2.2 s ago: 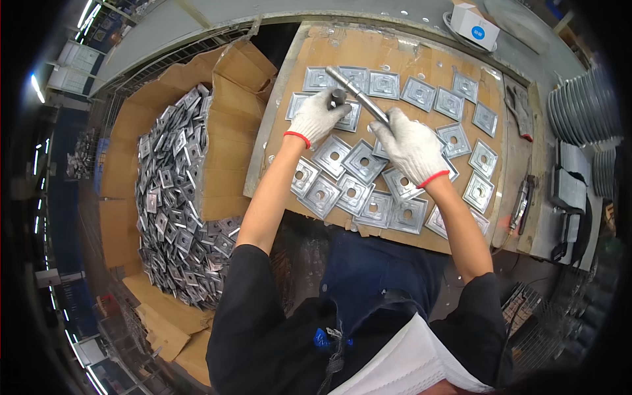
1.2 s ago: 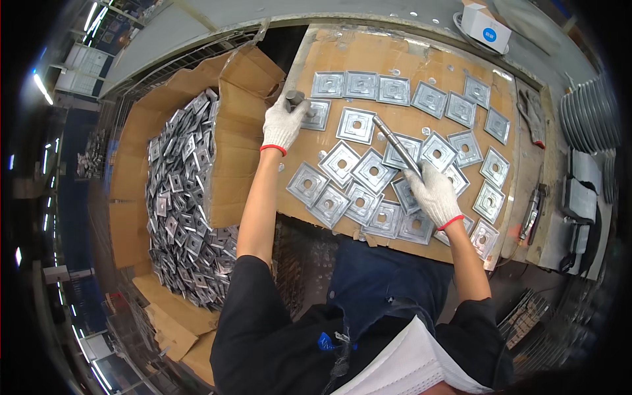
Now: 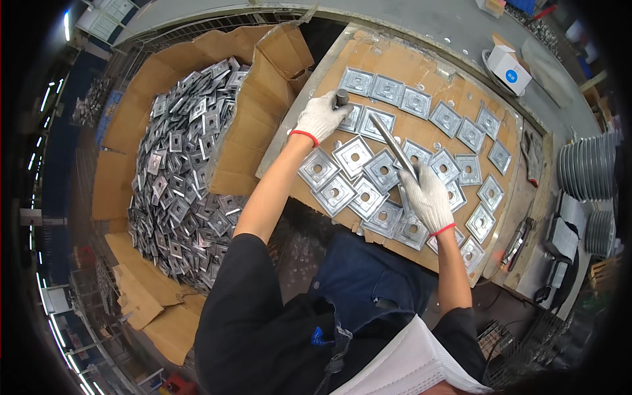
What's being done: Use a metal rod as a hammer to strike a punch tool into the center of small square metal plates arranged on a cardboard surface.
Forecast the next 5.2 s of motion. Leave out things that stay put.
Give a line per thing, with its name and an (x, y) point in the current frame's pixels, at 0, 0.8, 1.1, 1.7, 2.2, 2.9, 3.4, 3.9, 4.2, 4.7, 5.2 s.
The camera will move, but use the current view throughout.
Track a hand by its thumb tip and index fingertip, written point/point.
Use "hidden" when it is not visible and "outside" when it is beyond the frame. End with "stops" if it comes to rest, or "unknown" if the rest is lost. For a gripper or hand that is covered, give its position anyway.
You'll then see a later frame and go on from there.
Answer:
long steel rod: (394, 146) (374, 106) (382, 137) (387, 152) (401, 168) (399, 152) (366, 45) (393, 70) (379, 112) (389, 107) (366, 113)
short dark metal punch: (340, 100) (334, 101) (348, 99) (317, 85) (343, 65) (344, 68) (348, 71) (347, 65) (345, 68) (335, 73) (331, 98)
square metal plate: (348, 118) (348, 118) (361, 118) (347, 112) stops
square metal plate: (357, 82) (357, 82) (357, 82) (357, 82) (357, 82) (357, 82) (357, 82) (357, 82) (362, 87) (357, 90) (345, 117)
left hand: (350, 110)/(339, 104) (349, 109)/(337, 106) (352, 106)/(342, 101) (335, 88)/(330, 81) (357, 72)/(349, 72) (356, 75)/(343, 72) (359, 76)/(347, 73) (357, 70)/(347, 69) (359, 77)/(351, 72) (350, 81)/(344, 76) (342, 106)/(337, 94)
right hand: (402, 171)/(412, 173) (384, 141)/(398, 142) (385, 159)/(397, 162) (392, 176)/(404, 184) (407, 191)/(413, 196) (404, 175)/(413, 183) (371, 77)/(383, 86) (394, 103)/(404, 111) (385, 134)/(396, 141) (391, 134)/(401, 141) (375, 133)/(387, 137)

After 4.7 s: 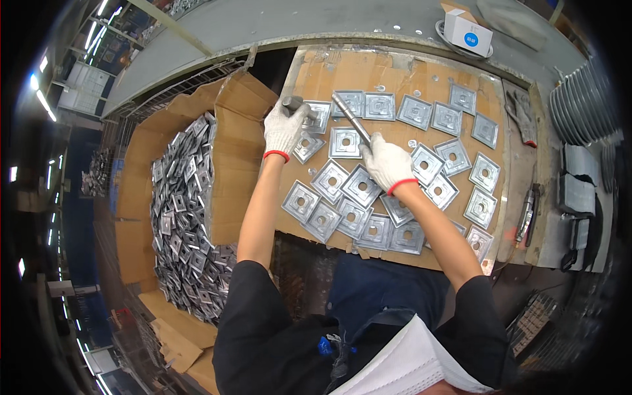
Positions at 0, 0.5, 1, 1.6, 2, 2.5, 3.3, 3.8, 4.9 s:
long steel rod: (354, 120) (331, 135) (364, 163) (378, 175) (378, 158) (351, 101) (354, 94) (371, 108) (422, 149)
short dark metal punch: (292, 106) (295, 130) (291, 107) (337, 91) (339, 91) (346, 88) (340, 93) (326, 90) (367, 87)
square metal plate: (315, 117) (312, 145) (336, 150) stops
square metal plate: (348, 105) (348, 105) (348, 105) (348, 105) (348, 105) (348, 105) (348, 105) (341, 107) (343, 122)
left hand: (307, 109)/(303, 105) (307, 135)/(301, 125) (310, 109)/(303, 104) (348, 95)/(337, 89) (350, 94)/(338, 92) (351, 97)/(339, 96) (353, 91)/(343, 93) (341, 93)/(334, 91) (381, 90)/(368, 91)
right hand: (362, 147)/(377, 149) (345, 152)/(359, 151) (373, 184)/(389, 187) (385, 197)/(399, 199) (386, 178)/(396, 183) (360, 120)/(375, 121) (363, 115)/(380, 118) (379, 136)/(392, 140) (427, 168)/(436, 179)

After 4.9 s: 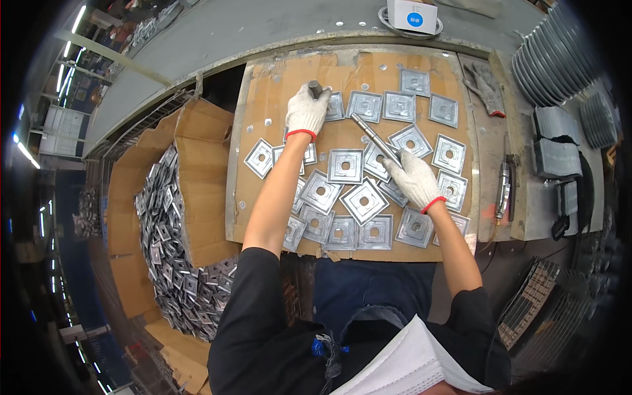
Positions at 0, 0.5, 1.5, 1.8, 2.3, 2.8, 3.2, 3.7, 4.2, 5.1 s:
long steel rod: (377, 141) (361, 124) (359, 123) (354, 120) (387, 121) (410, 130) (383, 67) (369, 88) (382, 113) (473, 145)
short dark metal punch: (314, 90) (313, 93) (313, 88) (317, 101) (328, 92) (349, 87) (351, 87) (352, 89) (350, 89) (388, 85)
square metal plate: (330, 107) (330, 107) (330, 105) (331, 122) (332, 129) stops
left hand: (328, 90)/(316, 94) (329, 94)/(318, 95) (328, 97)/(318, 93) (327, 112)/(321, 101) (342, 98)/(335, 95) (362, 92)/(351, 90) (364, 91)/(352, 91) (366, 94)/(353, 93) (362, 99)/(353, 92) (402, 93)/(389, 90)
right hand: (384, 160)/(399, 169) (372, 145)/(387, 153) (366, 142)/(382, 145) (358, 140)/(372, 142) (389, 153)/(392, 156) (411, 159)/(414, 164) (393, 109)/(403, 111) (380, 121)/(396, 127) (389, 140)/(402, 145) (469, 164)/(475, 170)

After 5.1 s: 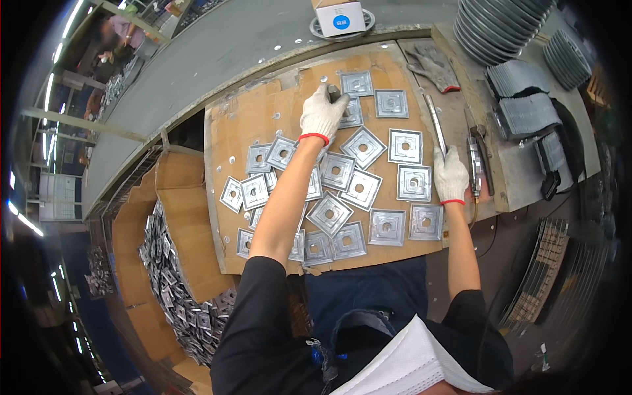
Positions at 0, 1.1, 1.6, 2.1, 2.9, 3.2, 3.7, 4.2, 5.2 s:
long steel rod: (436, 128) (424, 102) (353, 101) (394, 124) (431, 125) (434, 126) (434, 125) (414, 97) (386, 75)
short dark metal punch: (333, 95) (344, 98) (347, 98) (344, 93) (343, 69) (353, 72) (356, 75) (351, 77) (350, 72)
square metal plate: (347, 114) (347, 114) (347, 114) (342, 120) (335, 126) stops
square metal plate: (357, 84) (357, 84) (357, 84) (357, 84) (357, 84) (365, 83) (363, 91) (346, 95) (346, 95)
left hand: (348, 98)/(337, 99) (354, 104)/(345, 101) (357, 105)/(346, 103) (357, 101)/(347, 95) (357, 72)/(349, 72) (361, 76)/(352, 73) (365, 82)/(354, 77) (362, 85)/(353, 79) (362, 76)/(352, 76)
right hand: (436, 149)/(445, 153) (429, 128)/(436, 129) (365, 119)/(384, 122) (400, 148)/(413, 151) (433, 148)/(443, 155) (434, 148)/(444, 154) (434, 146)/(445, 153) (424, 121)/(432, 123) (393, 105)/(407, 112)

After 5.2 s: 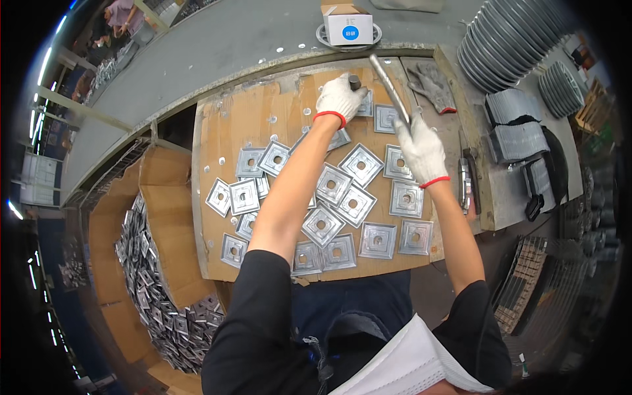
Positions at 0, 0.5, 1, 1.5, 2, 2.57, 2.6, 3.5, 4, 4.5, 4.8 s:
long steel rod: (391, 92) (430, 131) (432, 146) (434, 147) (433, 145) (431, 143) (432, 144) (437, 141) (418, 61) (383, 89) (386, 127)
short dark metal punch: (354, 84) (345, 73) (343, 91) (335, 80) (342, 85) (344, 85) (346, 87) (353, 89) (349, 92) (339, 90) (337, 77)
left hand: (365, 89)/(355, 88) (358, 81)/(348, 80) (353, 100)/(344, 99) (344, 87)/(339, 83) (350, 95)/(344, 89) (352, 97)/(345, 87) (354, 97)/(347, 87) (360, 98)/(351, 88) (355, 101)/(346, 92) (353, 99)/(342, 94) (352, 86)/(341, 81)
right hand: (395, 123)/(406, 130) (428, 151)/(437, 159) (431, 164)/(441, 171) (431, 164)/(442, 169) (432, 164)/(441, 170) (431, 162)/(441, 168) (432, 162)/(441, 169) (436, 159)/(447, 168) (418, 97)/(424, 96) (387, 120)/(400, 127) (392, 149)/(405, 155)

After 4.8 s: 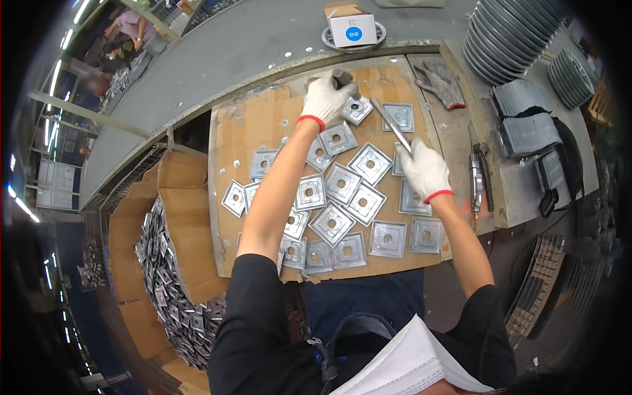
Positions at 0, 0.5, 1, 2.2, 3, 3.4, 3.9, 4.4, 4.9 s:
long steel rod: (392, 125) (440, 135) (438, 134) (436, 109) (447, 148) (446, 147) (444, 148) (447, 98) (445, 115)
short dark metal punch: (341, 79) (372, 92) (394, 100) (396, 98) (399, 99) (400, 108) stops
left hand: (356, 86)/(346, 82) (389, 101)/(373, 95) (409, 109)/(391, 100) (411, 107)/(395, 102) (411, 108)/(398, 106) (413, 118)/(400, 109) (416, 119)/(404, 109) (412, 118)/(400, 108) (413, 118)/(398, 107)
right hand: (399, 147)/(413, 153) (440, 151)/(451, 159) (438, 154)/(449, 159) (436, 143)/(448, 149) (446, 166)/(456, 173) (444, 168)/(455, 173) (445, 165)/(453, 173) (452, 128)/(457, 134) (451, 141)/(456, 147)

